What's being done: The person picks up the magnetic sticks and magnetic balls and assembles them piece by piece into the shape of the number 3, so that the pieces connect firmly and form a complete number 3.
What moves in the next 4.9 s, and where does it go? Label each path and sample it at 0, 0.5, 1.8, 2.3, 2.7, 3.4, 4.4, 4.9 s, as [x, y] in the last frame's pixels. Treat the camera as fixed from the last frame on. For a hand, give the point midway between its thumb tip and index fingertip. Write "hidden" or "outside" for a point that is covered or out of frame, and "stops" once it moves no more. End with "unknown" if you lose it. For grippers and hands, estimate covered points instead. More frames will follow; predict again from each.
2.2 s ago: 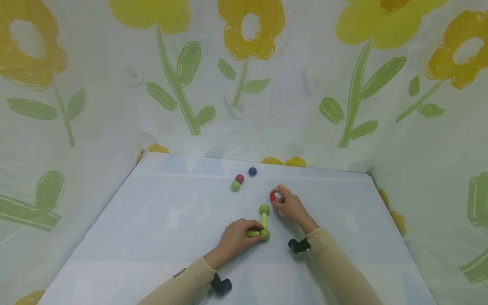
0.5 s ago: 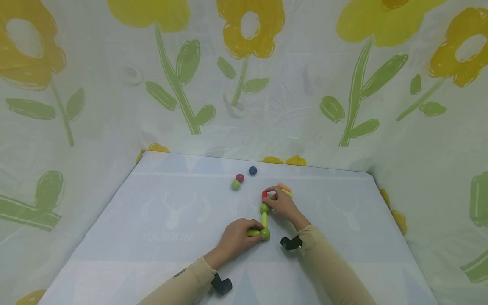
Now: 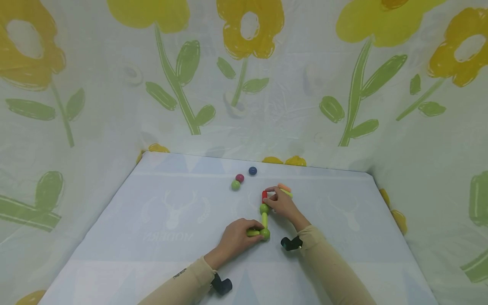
dark blue magnetic ball: [252, 171] [252, 171] [252, 171] [252, 171] [252, 172] [255, 178] [264, 187] [264, 188]
right hand: [263, 196] [264, 194] [259, 175] [253, 172] [249, 174] [253, 179] [262, 187] [262, 188]

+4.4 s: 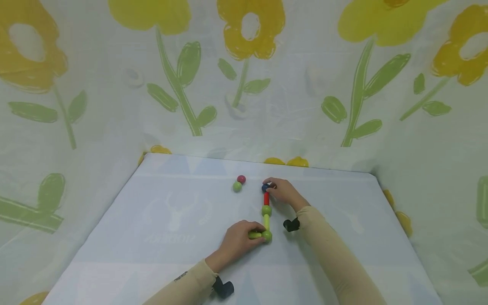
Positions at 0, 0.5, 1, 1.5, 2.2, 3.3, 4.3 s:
right hand: [263, 188] [264, 189] [265, 188] [276, 186] [286, 195] [283, 198] [276, 191]

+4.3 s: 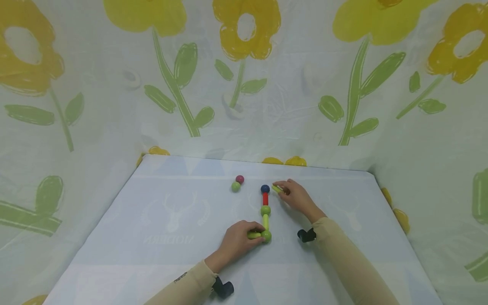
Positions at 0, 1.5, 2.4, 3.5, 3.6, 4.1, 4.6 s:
yellow-green magnetic stick: [278, 190] [253, 187] [253, 190] [258, 193] stops
right hand: [274, 190] [252, 188] [254, 190] [263, 190] [263, 190] [266, 192] [267, 192]

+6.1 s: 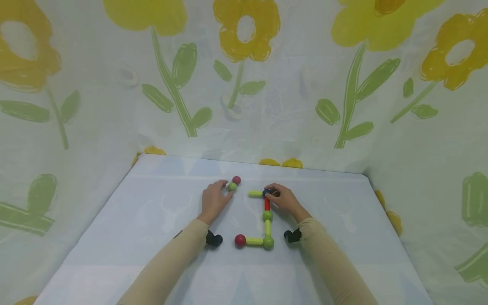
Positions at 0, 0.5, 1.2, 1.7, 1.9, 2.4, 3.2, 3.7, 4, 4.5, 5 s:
green magnetic ball: [233, 186] [234, 187] [243, 193] stops
orange magnetic stick: [284, 189] [284, 189] [284, 189] [284, 189] [284, 189] [284, 189] [284, 189] [281, 189] [282, 191] [283, 199] [285, 208]
left hand: [229, 188] [232, 190] [240, 194] stops
right hand: [264, 193] [264, 193] [264, 194] [264, 194] [264, 193] [265, 193] [275, 189] [279, 188] [279, 190] [281, 200] [284, 211]

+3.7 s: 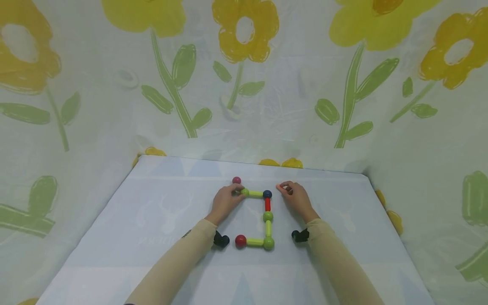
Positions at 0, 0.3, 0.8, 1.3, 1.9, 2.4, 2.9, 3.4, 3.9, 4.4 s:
orange magnetic stick: [281, 189] [282, 191] [283, 199] [285, 209] [287, 215] [283, 209] [264, 207] [254, 212] stops
right hand: [278, 189] [279, 191] [281, 200] [284, 211] [286, 216] [281, 211] [263, 209] [253, 214] stops

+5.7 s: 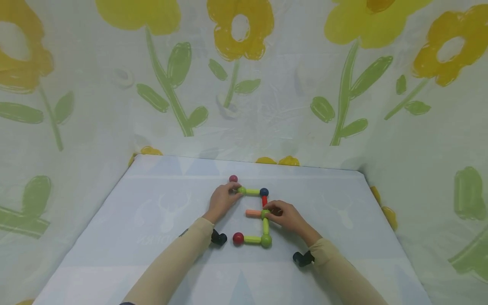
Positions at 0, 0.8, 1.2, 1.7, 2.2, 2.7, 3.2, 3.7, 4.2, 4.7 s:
crimson magnetic ball: [233, 179] [233, 179] [233, 179] [233, 179] [233, 180] [230, 186] [229, 193] [233, 204] [239, 210] [242, 211]
left hand: [240, 192] [227, 184] [228, 181] [233, 180] [232, 182] [230, 186] [229, 195] [233, 206] [239, 212] [241, 213]

